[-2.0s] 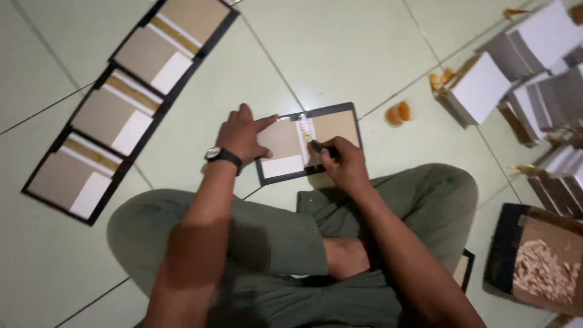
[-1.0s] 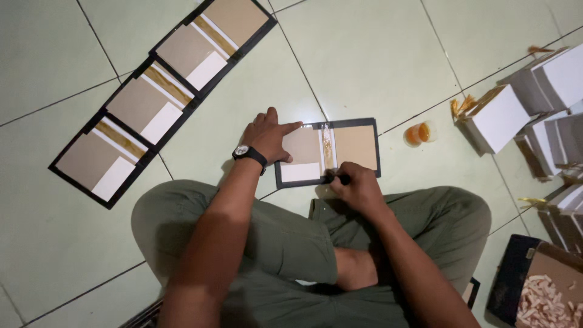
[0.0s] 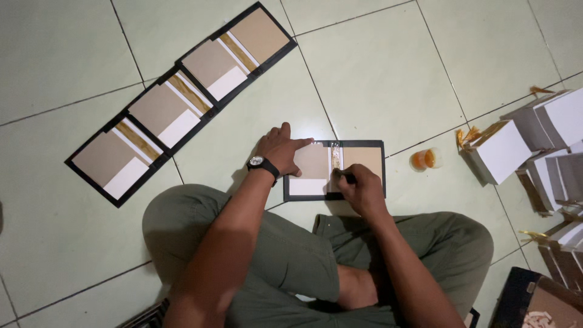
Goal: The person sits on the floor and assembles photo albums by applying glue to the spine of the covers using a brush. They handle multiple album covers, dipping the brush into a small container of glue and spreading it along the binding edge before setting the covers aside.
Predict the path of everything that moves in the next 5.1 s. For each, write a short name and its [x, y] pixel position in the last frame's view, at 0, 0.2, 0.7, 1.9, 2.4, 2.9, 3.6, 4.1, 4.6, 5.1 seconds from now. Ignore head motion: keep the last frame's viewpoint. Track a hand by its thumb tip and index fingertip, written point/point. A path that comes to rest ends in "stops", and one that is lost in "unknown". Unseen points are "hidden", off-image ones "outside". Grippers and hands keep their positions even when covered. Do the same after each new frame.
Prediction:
black glue spreader: [343, 176] [343, 174] [342, 190] [441, 162] [443, 161] [466, 163] [462, 163] [496, 160] [467, 164] [469, 163]
right hand: [342, 177]/[345, 173] [340, 181]/[344, 174] [343, 198]/[344, 195] [456, 160]/[456, 162] [462, 155]/[458, 162] [480, 167]/[478, 160] [458, 171]/[475, 160] [489, 168]/[510, 159] [459, 172]/[478, 164] [461, 176]/[486, 167]

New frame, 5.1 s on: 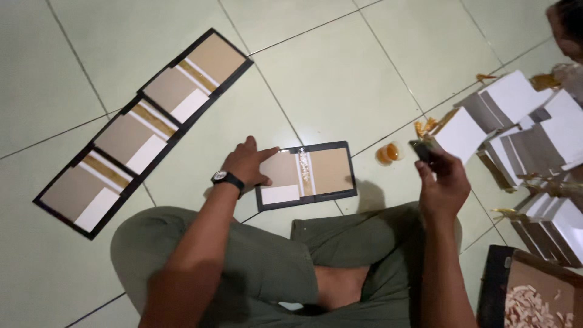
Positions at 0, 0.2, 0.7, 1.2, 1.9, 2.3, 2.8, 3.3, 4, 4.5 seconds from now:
black glue spreader: [422, 151] [368, 177] [320, 189] [314, 192] [316, 191] [316, 199] [315, 199] [315, 204] [317, 201] [317, 199]
right hand: [418, 164]/[436, 153] [368, 190]/[380, 177] [326, 197]/[328, 192] [316, 197]/[319, 193] [312, 195]/[316, 193] [314, 204]/[320, 202] [315, 204]/[321, 205] [316, 211]/[322, 209] [317, 208]/[322, 207] [318, 202]/[321, 203]

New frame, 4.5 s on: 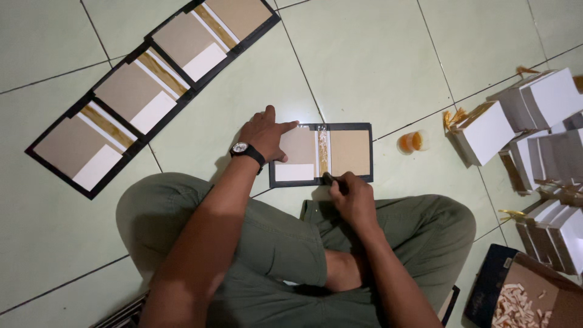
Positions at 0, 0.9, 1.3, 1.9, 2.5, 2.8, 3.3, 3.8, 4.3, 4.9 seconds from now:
black glue spreader: [333, 180] [333, 176] [332, 170] [330, 188] [332, 188] [342, 184] [457, 134] [448, 137] stops
left hand: [287, 160]/[294, 124] [287, 160]/[294, 125] [286, 161]/[294, 124] [287, 162]/[294, 125] [286, 162]/[294, 125] [286, 162]/[294, 125] [285, 161]/[296, 117] [325, 193]/[330, 154] [325, 178]/[325, 162] [327, 173]/[327, 157]
right hand: [334, 184]/[337, 184] [331, 180]/[336, 180] [331, 175]/[334, 174] [327, 197]/[333, 193] [332, 196]/[337, 193] [350, 188]/[350, 184] [478, 133]/[475, 135] [464, 138]/[461, 145] stops

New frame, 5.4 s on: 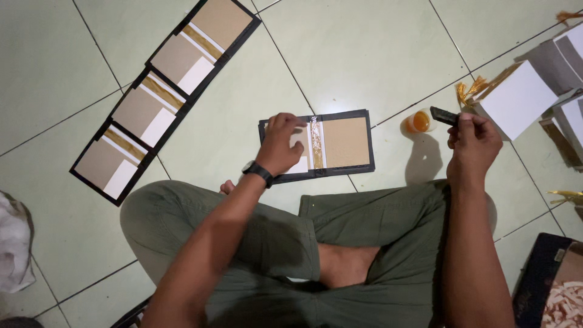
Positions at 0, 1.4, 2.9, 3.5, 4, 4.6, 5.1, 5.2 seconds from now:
black glue spreader: [445, 117] [443, 117] [454, 122] [449, 122] [452, 122] [464, 123] [393, 161] [347, 172]
left hand: [295, 143]/[306, 127] [306, 133]/[317, 119] [272, 163]/[275, 105] [272, 165]/[272, 108] [279, 168]/[275, 109] [283, 172]/[277, 109] [286, 173]/[282, 128] [287, 174]/[281, 129]
right hand: [464, 114]/[462, 118] [463, 114]/[459, 116] [478, 120]/[470, 120] [459, 131]/[463, 121] [461, 131]/[468, 123] [463, 135]/[484, 121] [397, 167]/[407, 159] [363, 174]/[361, 167]

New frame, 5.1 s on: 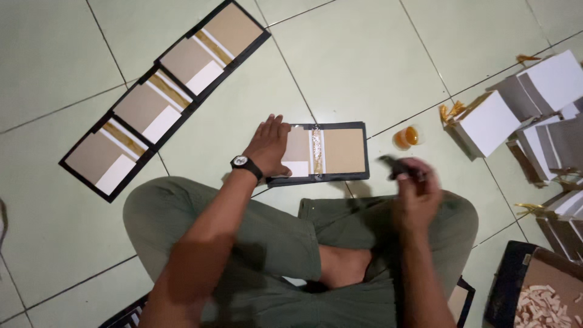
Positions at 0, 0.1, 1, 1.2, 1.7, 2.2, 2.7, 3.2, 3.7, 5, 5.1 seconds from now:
black glue spreader: [394, 165] [351, 175] [323, 172] [324, 170] [324, 170] [325, 170] [325, 169] [328, 162] [326, 155] [321, 125] [322, 121]
right hand: [398, 171]/[407, 164] [366, 177]/[365, 170] [326, 178]/[323, 161] [329, 175]/[325, 159] [326, 175]/[323, 161] [327, 175]/[325, 161] [327, 175]/[326, 160] [333, 170]/[331, 155] [332, 162]/[330, 146] [327, 129]/[323, 115] [327, 126]/[325, 111]

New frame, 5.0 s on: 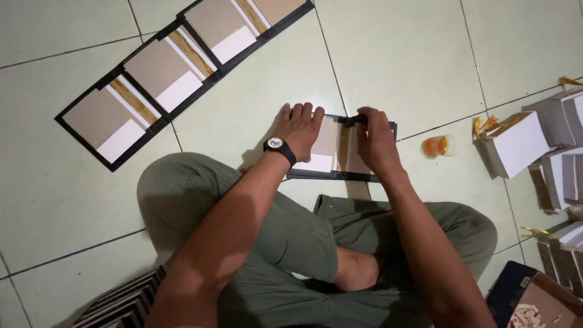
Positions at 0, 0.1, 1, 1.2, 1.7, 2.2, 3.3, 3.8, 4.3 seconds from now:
black glue spreader: [356, 119] [360, 116] [354, 180] [353, 180] [352, 181] [353, 182] [359, 179] [368, 171] [383, 166]
left hand: [304, 159]/[318, 113] [305, 159]/[319, 112] [306, 161]/[317, 112] [305, 162]/[317, 112] [304, 115]/[309, 114] [312, 105]/[301, 121] [315, 185]/[331, 116] [312, 185]/[336, 123] [308, 173]/[325, 112]
right hand: [362, 125]/[360, 109] [364, 122]/[365, 105] [349, 185]/[357, 182] [351, 186]/[359, 182] [348, 184]/[357, 185] [352, 188]/[359, 183] [361, 185]/[368, 180] [375, 175]/[380, 174] [393, 171]/[394, 170]

